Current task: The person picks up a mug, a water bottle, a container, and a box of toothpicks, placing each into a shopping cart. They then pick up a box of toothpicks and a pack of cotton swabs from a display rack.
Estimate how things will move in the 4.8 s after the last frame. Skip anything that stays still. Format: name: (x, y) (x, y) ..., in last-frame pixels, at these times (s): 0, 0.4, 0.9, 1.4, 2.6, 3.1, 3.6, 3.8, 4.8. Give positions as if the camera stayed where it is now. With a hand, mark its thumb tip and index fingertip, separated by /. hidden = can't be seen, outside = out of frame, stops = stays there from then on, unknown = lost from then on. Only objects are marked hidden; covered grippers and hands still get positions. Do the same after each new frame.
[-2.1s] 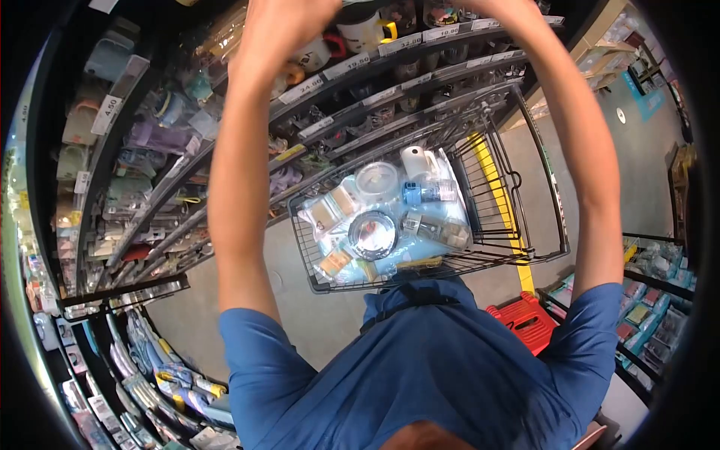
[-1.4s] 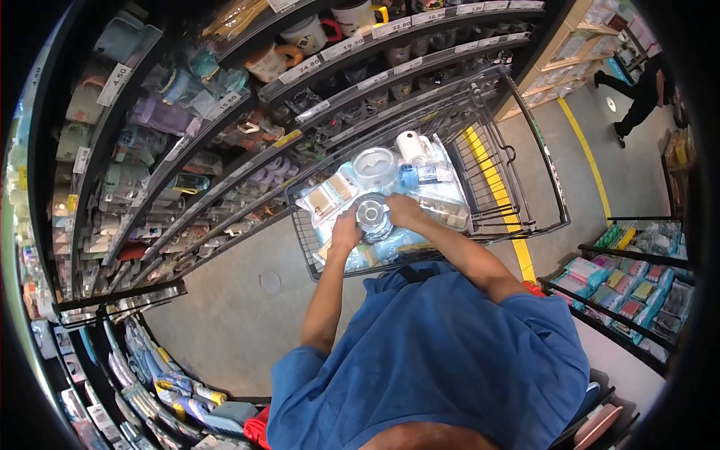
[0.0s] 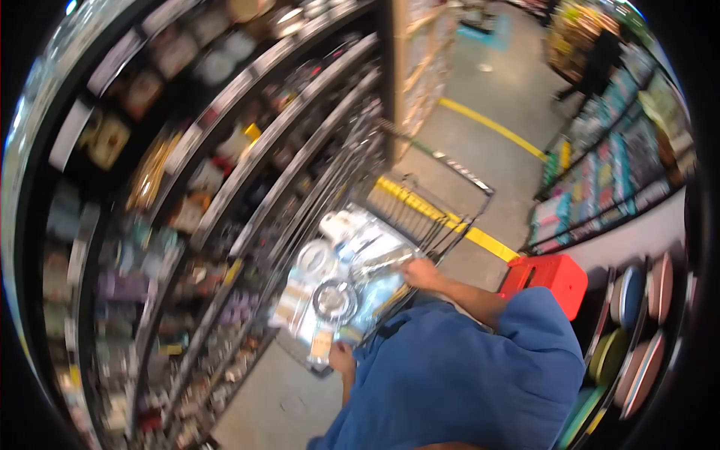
left hand: (345, 344)/(342, 343) (344, 340)/(343, 338) (344, 337)/(343, 338) (346, 337)/(343, 340) (347, 338)/(342, 339) (347, 337)/(342, 339) (344, 335)/(342, 339) (330, 336)/(327, 337) (329, 309)/(324, 302)
right hand: (407, 276)/(404, 273) (405, 275)/(405, 273) (406, 276)/(407, 273) (405, 277)/(409, 274) (409, 278)/(410, 277) (409, 279)/(409, 277) (409, 275)/(412, 275) (402, 278)/(405, 274) (353, 284)/(348, 281)

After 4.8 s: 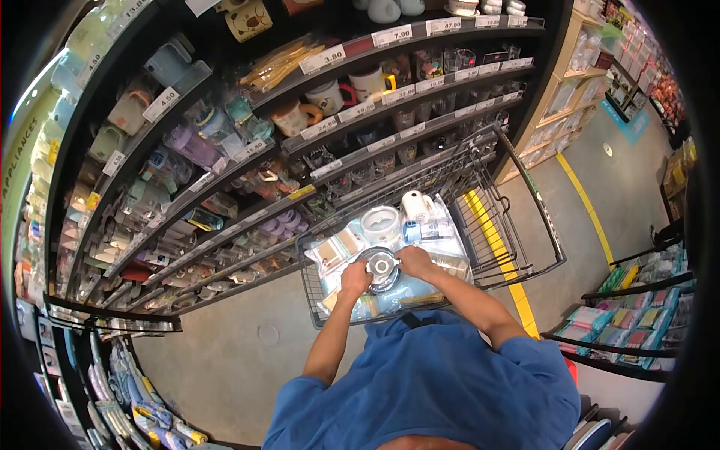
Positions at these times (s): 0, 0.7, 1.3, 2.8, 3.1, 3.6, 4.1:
small steel strainer: (381, 267) (365, 25) (371, 27) hidden hidden (373, 24) (373, 24)
wrapped wooden spoon: (421, 299) (421, 299) (421, 299) (420, 297) (418, 299) (416, 298) (407, 286)
left hand: (367, 273)/(366, 266) (346, 37)/(339, 27) (354, 32)/(351, 27) (399, 307)/(398, 295) (406, 303)/(407, 294) (408, 297)/(406, 297) (389, 293)/(391, 288)
right hand: (402, 265)/(400, 260) (404, 21)/(391, 15) (399, 22)/(390, 18) (443, 296)/(443, 294) (431, 299)/(431, 295) (428, 304)/(429, 295) (431, 291)/(428, 282)

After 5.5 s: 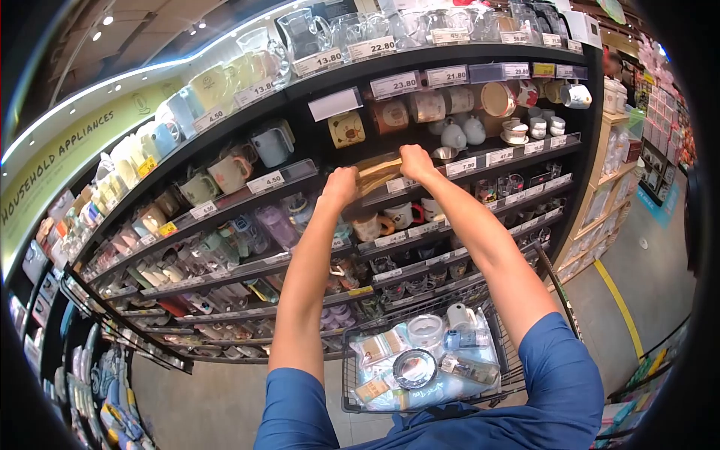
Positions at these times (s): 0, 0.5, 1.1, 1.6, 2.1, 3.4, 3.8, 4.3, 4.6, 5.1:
wire shopping cart: (450, 346) (450, 346) (450, 346) (450, 346) (450, 346) (450, 346) (458, 354) (457, 354) (452, 356) (438, 369)
left hand: (352, 184)/(355, 178) (366, 217)/(363, 198) (414, 398)/(412, 392) (427, 389)/(422, 379) (441, 401)/(439, 390) (454, 342)/(447, 327) (379, 407)/(360, 399) (359, 410)/(357, 411) (370, 410)/(367, 409) (357, 419)/(353, 418)
right hand: (408, 165)/(404, 159) (420, 179)/(416, 165) (467, 376)/(468, 367) (458, 383)/(462, 373) (500, 376)/(504, 369) (488, 323)/(492, 317) (494, 379)/(500, 368) (488, 386)/(491, 387) (483, 393)/(486, 393) (467, 412)/(472, 411)

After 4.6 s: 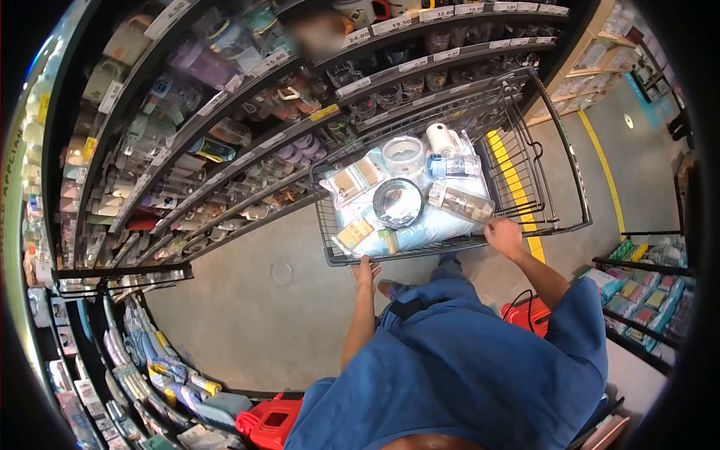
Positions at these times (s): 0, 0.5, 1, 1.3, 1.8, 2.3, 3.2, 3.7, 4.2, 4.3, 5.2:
clear bottle with gray lid: (460, 204) (460, 204) (460, 204) (460, 204) (460, 204) (460, 204) (376, 236) (363, 233) (251, 153) (247, 143) (253, 124)
wire shopping cart: (446, 180) (437, 193) (418, 207) (402, 208) (379, 213) (370, 218) (362, 209) stops
left hand: (368, 255)/(365, 254) (357, 269)/(352, 268) (335, 279)/(332, 277) (319, 282)/(319, 278) (298, 284)/(302, 283) (298, 286)/(308, 291) (360, 246)/(363, 246) (337, 240)/(333, 236) (244, 163)/(227, 152) (240, 153)/(223, 142) (246, 123)/(239, 115)
right hand: (490, 228)/(493, 228) (475, 250)/(480, 248) (451, 265)/(457, 262) (433, 266)/(439, 264) (403, 268)/(411, 265) (395, 268)/(402, 265) (358, 246)/(369, 233) (340, 249)/(346, 222) (250, 159)/(240, 135) (245, 147)/(236, 126) (250, 122)/(255, 112)

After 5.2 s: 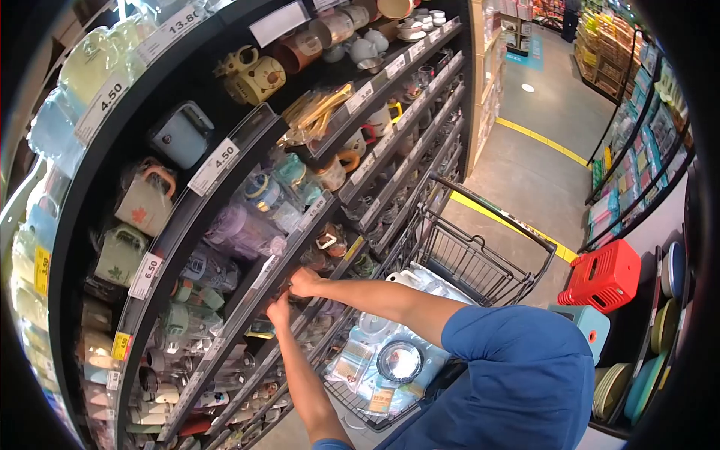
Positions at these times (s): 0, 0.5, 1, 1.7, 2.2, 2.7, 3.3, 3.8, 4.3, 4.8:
clear bottle with blue lid: (418, 307) (418, 307) (416, 305) (438, 324) (416, 331) (403, 346) (392, 354) (340, 342) (218, 303) (218, 263)
left hand: (287, 288)/(273, 284) (349, 356)/(337, 355) (433, 322)/(427, 318) (439, 330)/(441, 330) (422, 345)/(412, 341) (406, 356)/(391, 348) (395, 364)/(379, 357) (357, 361)/(329, 349) (234, 316)/(199, 300) (231, 280)/(213, 271)
right hand: (290, 286)/(289, 276) (410, 289)/(407, 282) (425, 295)/(421, 285) (447, 331)/(453, 322) (438, 335)/(432, 328) (426, 348)/(414, 338) (404, 344)/(396, 343) (368, 356)/(349, 334) (237, 307)/(210, 278) (239, 279)/(237, 255)

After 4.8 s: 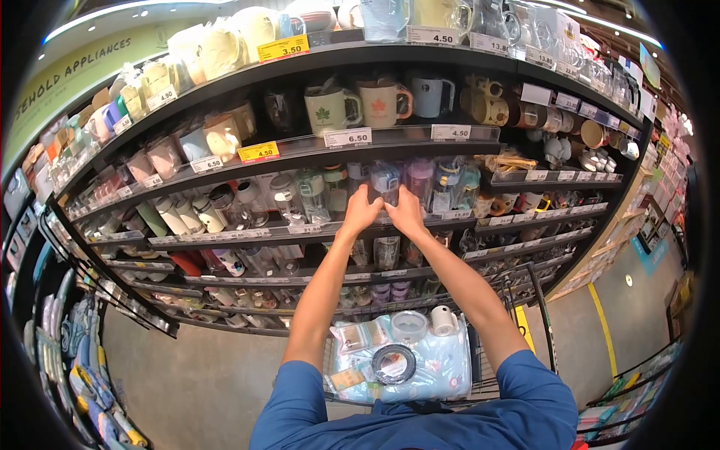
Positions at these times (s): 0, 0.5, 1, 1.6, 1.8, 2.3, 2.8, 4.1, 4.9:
white mug: (443, 321) (443, 321) (443, 321) (443, 321) (443, 321) (440, 318) (441, 322) (469, 145) (442, 102)
left hand: (381, 200)/(371, 184) (366, 227)/(356, 209) (395, 379)/(395, 377) (397, 395)/(396, 394) (415, 385)/(414, 382) (450, 320)/(434, 312) (449, 324)/(430, 325) (479, 166)/(467, 128) (443, 119)/(416, 106)
right hand: (384, 205)/(398, 191) (401, 238)/(407, 222) (457, 379)/(460, 374) (453, 386)/(454, 385) (450, 380)/(452, 377) (459, 323)/(463, 322) (451, 324)/(452, 330) (508, 152)/(508, 134) (467, 112)/(471, 113)

